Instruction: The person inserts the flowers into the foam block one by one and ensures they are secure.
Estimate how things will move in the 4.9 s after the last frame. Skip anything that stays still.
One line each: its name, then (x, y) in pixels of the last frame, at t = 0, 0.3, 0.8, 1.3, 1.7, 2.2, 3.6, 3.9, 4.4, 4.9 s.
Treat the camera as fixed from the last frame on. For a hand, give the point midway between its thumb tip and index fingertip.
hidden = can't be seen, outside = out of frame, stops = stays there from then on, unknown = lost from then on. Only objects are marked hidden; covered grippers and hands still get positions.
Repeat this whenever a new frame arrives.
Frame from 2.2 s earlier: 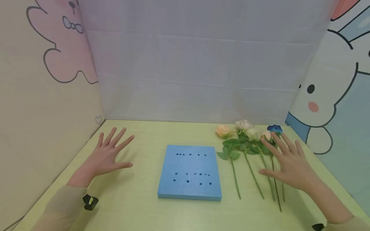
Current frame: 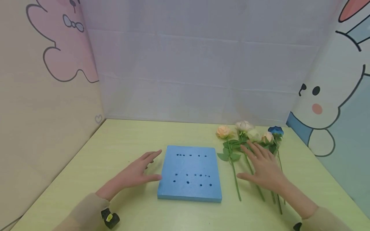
peach rose with leafy stem: (231, 159) (231, 159) (231, 159) (231, 159) (231, 159) (231, 159) (226, 154) (226, 148) (222, 130) (214, 117)
left hand: (161, 164) (161, 166) (162, 170) (163, 172) stops
right hand: (237, 160) (235, 161) (233, 163) (231, 167) (232, 170) (231, 170) (227, 163) (228, 158) (224, 146) (214, 137)

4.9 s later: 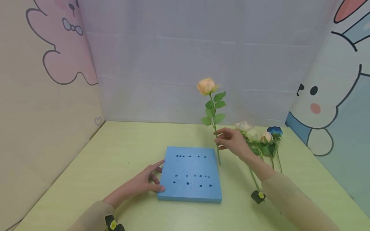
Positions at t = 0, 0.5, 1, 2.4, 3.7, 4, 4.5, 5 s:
peach rose with leafy stem: (213, 118) (202, 110) (189, 109) (182, 113) (179, 119) stops
right hand: (214, 138) (201, 132) (185, 132) (178, 136) (177, 143) stops

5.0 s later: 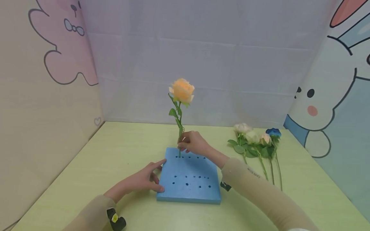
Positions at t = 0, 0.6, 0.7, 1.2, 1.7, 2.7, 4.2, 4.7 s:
right hand: (177, 146) (176, 146) (176, 146) (177, 147) (177, 147) (176, 144) (211, 142) (226, 149)

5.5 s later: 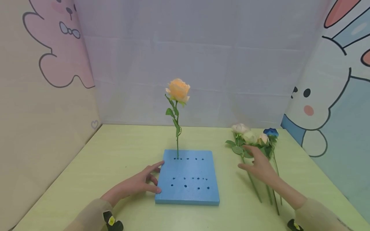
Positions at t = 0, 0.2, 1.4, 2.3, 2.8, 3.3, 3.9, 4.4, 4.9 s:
pale pink rose with leafy stem: (242, 158) (242, 158) (237, 158) (227, 160) (226, 147) (229, 134) (225, 124) (226, 117) (217, 113)
right hand: (240, 155) (241, 158) (238, 168) (234, 170) (234, 163) (234, 154) (227, 146) (221, 138) (211, 135)

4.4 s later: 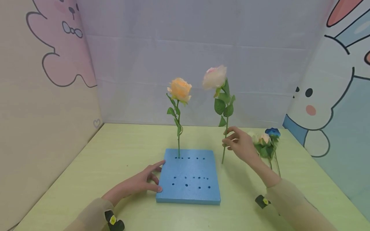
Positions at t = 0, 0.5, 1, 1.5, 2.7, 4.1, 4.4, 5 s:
pale pink rose with leafy stem: (227, 116) (219, 112) (211, 113) (209, 118) stops
right hand: (222, 138) (212, 134) (206, 135) (204, 140) (203, 144) (203, 145) (204, 145) (228, 142)

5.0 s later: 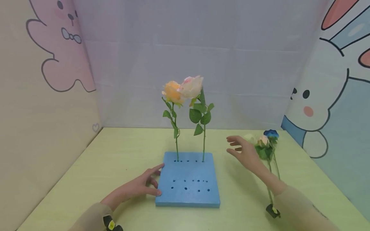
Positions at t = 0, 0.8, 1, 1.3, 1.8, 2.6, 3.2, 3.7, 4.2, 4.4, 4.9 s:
cream-green rose with leafy stem: (250, 139) (250, 139) (250, 139) (250, 139) (260, 166) (235, 164) (230, 162) (230, 159) (232, 146) (233, 140) (235, 133)
right hand: (226, 144) (254, 149) (256, 151) (257, 157) (257, 165) (234, 167) (230, 168) (232, 165) (232, 156) (233, 151) (234, 146)

